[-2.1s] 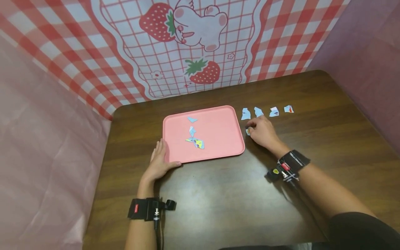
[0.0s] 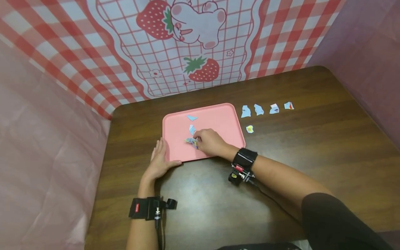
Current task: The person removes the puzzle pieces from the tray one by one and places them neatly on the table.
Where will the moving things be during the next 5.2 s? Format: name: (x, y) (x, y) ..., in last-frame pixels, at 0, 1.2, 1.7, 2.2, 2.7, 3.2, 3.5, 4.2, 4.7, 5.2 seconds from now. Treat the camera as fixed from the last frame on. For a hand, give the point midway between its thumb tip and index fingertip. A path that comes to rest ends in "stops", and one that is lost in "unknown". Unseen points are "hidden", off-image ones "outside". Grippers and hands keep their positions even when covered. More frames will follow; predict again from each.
large blue and yellow puzzle piece: (193, 142) (224, 132) (248, 128) (266, 127) stops
right hand: (199, 141) (226, 125) (253, 121) (271, 120) (273, 120) (267, 119) (247, 123) (211, 128) (196, 128) (198, 127)

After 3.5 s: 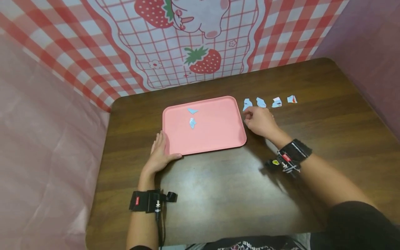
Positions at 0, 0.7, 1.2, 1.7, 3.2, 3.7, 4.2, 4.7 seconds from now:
blue puzzle piece with white tip: (193, 123) (193, 123) (192, 123) (193, 123) (210, 123) (225, 116) (252, 113) (275, 115)
right hand: (249, 117) (212, 122) (197, 122) (199, 122) (214, 120) (230, 114) (257, 111) (279, 113)

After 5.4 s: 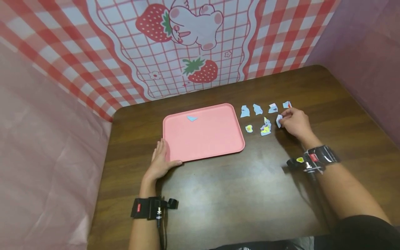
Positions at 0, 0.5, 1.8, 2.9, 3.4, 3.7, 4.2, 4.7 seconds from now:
triangular light blue puzzle piece: (192, 119) (192, 119) (192, 119) (191, 120) (189, 120) (190, 121) (195, 122) (202, 119)
right hand: (283, 119) (284, 121) (227, 116) (198, 118) (194, 121) (197, 121) (202, 122) (208, 121)

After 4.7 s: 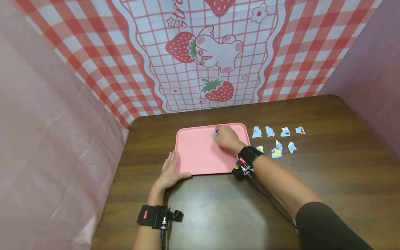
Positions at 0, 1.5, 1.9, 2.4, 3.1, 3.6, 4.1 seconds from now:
triangular light blue puzzle piece: (215, 133) (261, 132) (283, 133) (306, 138) (304, 143) stops
right hand: (221, 136) (264, 132) (286, 133) (308, 136) (309, 141) (308, 140) (307, 138)

